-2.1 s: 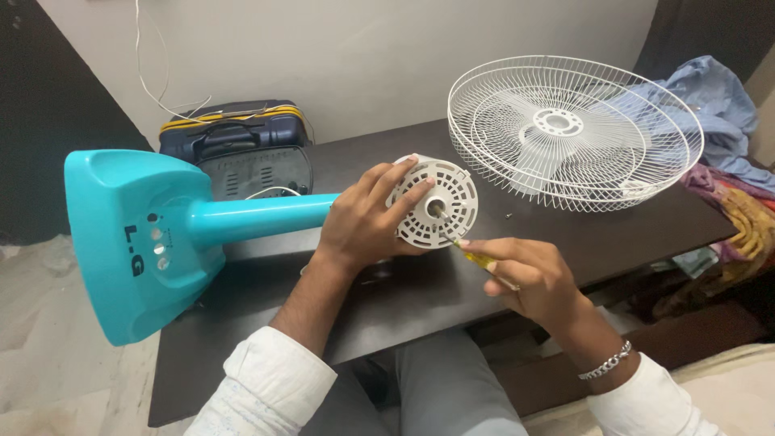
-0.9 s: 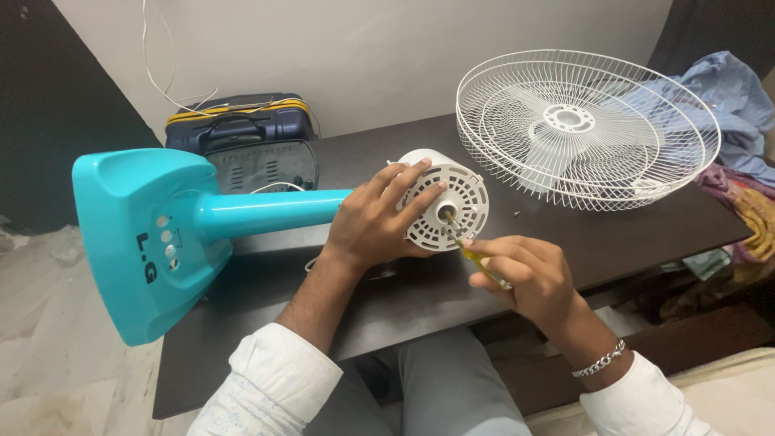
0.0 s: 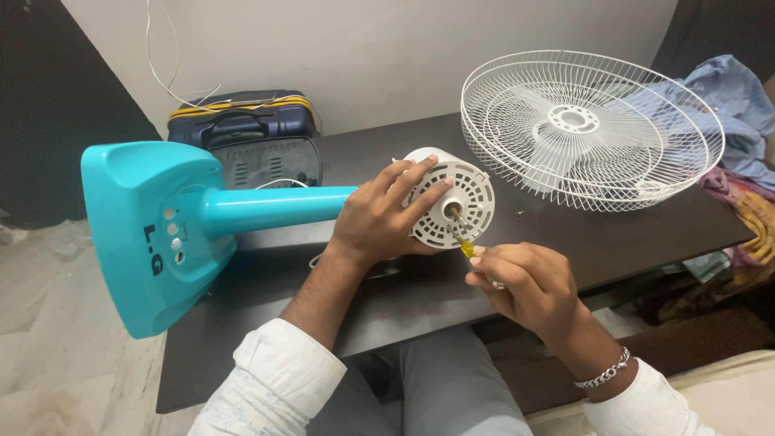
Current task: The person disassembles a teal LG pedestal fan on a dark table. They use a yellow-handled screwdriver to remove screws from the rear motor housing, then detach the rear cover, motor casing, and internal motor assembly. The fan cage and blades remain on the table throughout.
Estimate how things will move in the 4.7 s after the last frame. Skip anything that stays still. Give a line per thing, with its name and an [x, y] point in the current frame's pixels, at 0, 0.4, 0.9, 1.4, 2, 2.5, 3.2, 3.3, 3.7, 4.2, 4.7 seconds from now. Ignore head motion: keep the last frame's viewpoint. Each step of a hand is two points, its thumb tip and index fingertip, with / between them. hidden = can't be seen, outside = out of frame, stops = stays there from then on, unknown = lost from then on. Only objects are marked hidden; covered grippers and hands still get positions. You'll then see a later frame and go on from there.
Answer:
yellow-handled screwdriver: [473, 256] [473, 254] [471, 248] [471, 244] [468, 248] [480, 248] [479, 258] [491, 252] [497, 242] [481, 237] [476, 230]
left hand: [448, 239]/[450, 178] [444, 243]/[450, 178] [449, 247]/[438, 163] [446, 245]/[444, 165] [449, 247]/[444, 167] stops
right hand: [465, 274]/[480, 259] [463, 275]/[476, 259] [471, 258]/[479, 244] [470, 254]/[485, 246] [470, 260]/[474, 260] [474, 251]/[490, 241] [476, 267]/[483, 263] [488, 268]/[503, 270] [462, 240]/[473, 227] [453, 238]/[468, 221] [453, 235]/[464, 221]

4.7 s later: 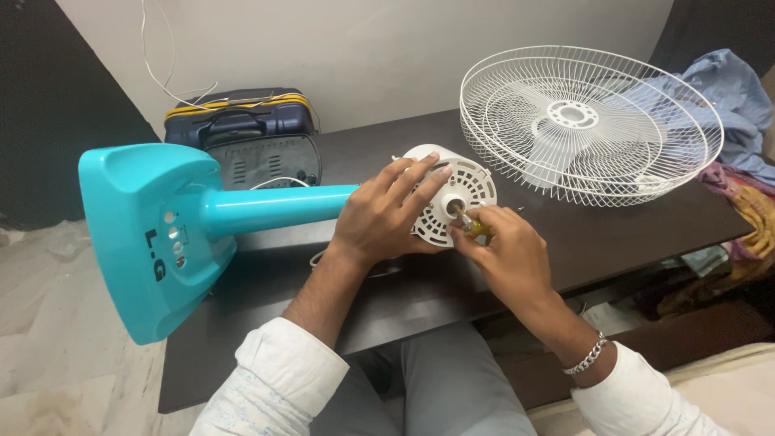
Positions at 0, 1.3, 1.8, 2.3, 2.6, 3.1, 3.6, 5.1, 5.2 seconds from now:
yellow-handled screwdriver: [476, 226] [478, 236] [482, 234] [492, 234] [508, 257] [489, 278] [479, 272] [513, 258] [509, 258]
left hand: [449, 243]/[447, 166] [455, 244]/[448, 172] [449, 245]/[450, 177] [457, 248]/[446, 178] [459, 250]/[436, 171] [458, 243]/[424, 174] stops
right hand: [452, 232]/[463, 217] [451, 233]/[471, 219] [451, 238]/[469, 219] [453, 241]/[471, 225] [505, 217]/[502, 219] [487, 235]/[464, 232] [471, 233]/[461, 232] [472, 246]/[483, 235] [469, 254]/[476, 247]

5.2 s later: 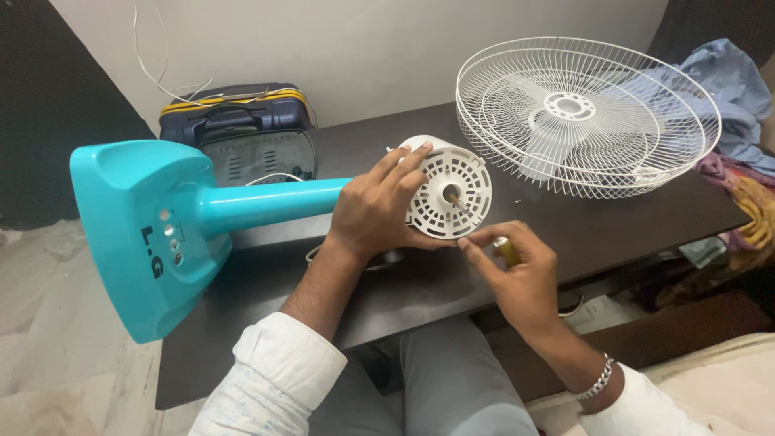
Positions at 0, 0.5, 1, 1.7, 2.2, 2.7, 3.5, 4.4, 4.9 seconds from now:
yellow-handled screwdriver: [507, 252] [470, 237] [467, 242] [543, 216] [527, 214] [522, 204] [515, 212] [547, 218] [533, 217]
small metal screw: hidden hidden [448, 234] [517, 201] hidden hidden hidden hidden hidden
left hand: [459, 238]/[419, 173] [455, 237]/[419, 172] [457, 237]/[419, 174] [453, 241]/[418, 176] [453, 242]/[417, 185] [454, 245]/[418, 185] [453, 243]/[419, 181] [452, 243]/[419, 180] [444, 232]/[429, 179]
right hand: [467, 248]/[474, 241] [451, 234]/[452, 212] [451, 242]/[453, 223] [522, 207]/[522, 196] [524, 214]/[519, 191] [525, 207]/[516, 190] [505, 211]/[513, 192] [531, 206]/[526, 192] [514, 204]/[523, 199]

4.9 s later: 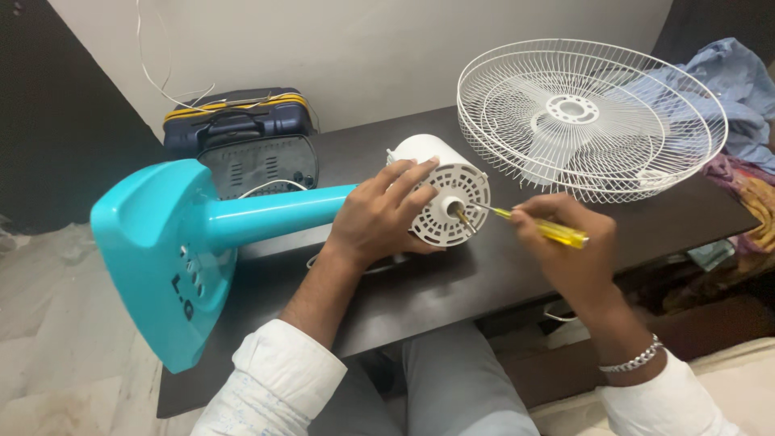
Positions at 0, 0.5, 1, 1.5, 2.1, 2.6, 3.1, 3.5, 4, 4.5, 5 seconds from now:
yellow-handled screwdriver: [535, 224] [503, 220] [501, 212] [483, 198] [511, 221] [506, 224] [497, 220] [483, 205] [480, 206] [492, 206] [481, 201]
right hand: [516, 212]/[525, 206] [483, 214]/[494, 205] [477, 206]/[490, 195] [457, 203]/[491, 177] [489, 212]/[508, 209] [491, 220]/[511, 217] [481, 221]/[502, 216] [468, 211]/[500, 194] [480, 218]/[480, 177] [485, 211]/[498, 186] [489, 206]/[496, 201]

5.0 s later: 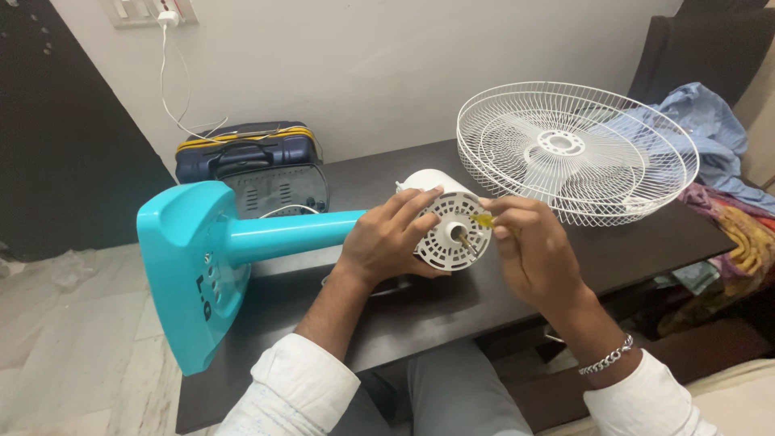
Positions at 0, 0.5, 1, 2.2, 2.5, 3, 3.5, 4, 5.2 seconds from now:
yellow-handled screwdriver: [487, 220] [492, 230] [485, 242] [499, 233] [497, 238] [498, 234] [493, 229] [490, 230] [487, 226]
right hand: [494, 225]/[500, 220] [484, 238]/[491, 205] [467, 251]/[471, 219] [493, 237]/[509, 231] [493, 242]/[505, 232] [492, 240]/[506, 224] [498, 237]/[505, 224] [493, 243]/[499, 227] [491, 243]/[494, 225]

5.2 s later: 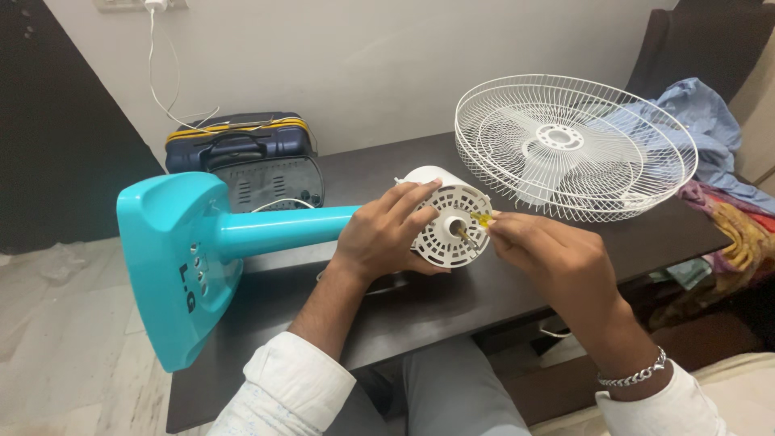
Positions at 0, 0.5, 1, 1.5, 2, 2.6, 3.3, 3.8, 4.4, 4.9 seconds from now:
yellow-handled screwdriver: [489, 222] [498, 212] [489, 221] [481, 214] [490, 209] [485, 217] [491, 197] [466, 145] [458, 139] [456, 133]
left hand: [451, 264]/[431, 206] [448, 264]/[431, 210] [451, 266]/[432, 209] [449, 265]/[432, 205] [448, 264]/[432, 205] [450, 263]/[431, 204] [447, 258]/[426, 197] [439, 244]/[421, 151] [435, 235]/[428, 156] [443, 243]/[430, 163]
right hand: [493, 239]/[497, 220] [495, 221]/[508, 181] [473, 224]/[492, 194] [474, 229]/[473, 197] [486, 222]/[487, 185] [477, 232]/[480, 201] [486, 213]/[490, 172] [466, 139]/[461, 105] [452, 117]/[454, 105] [446, 119]/[445, 112]

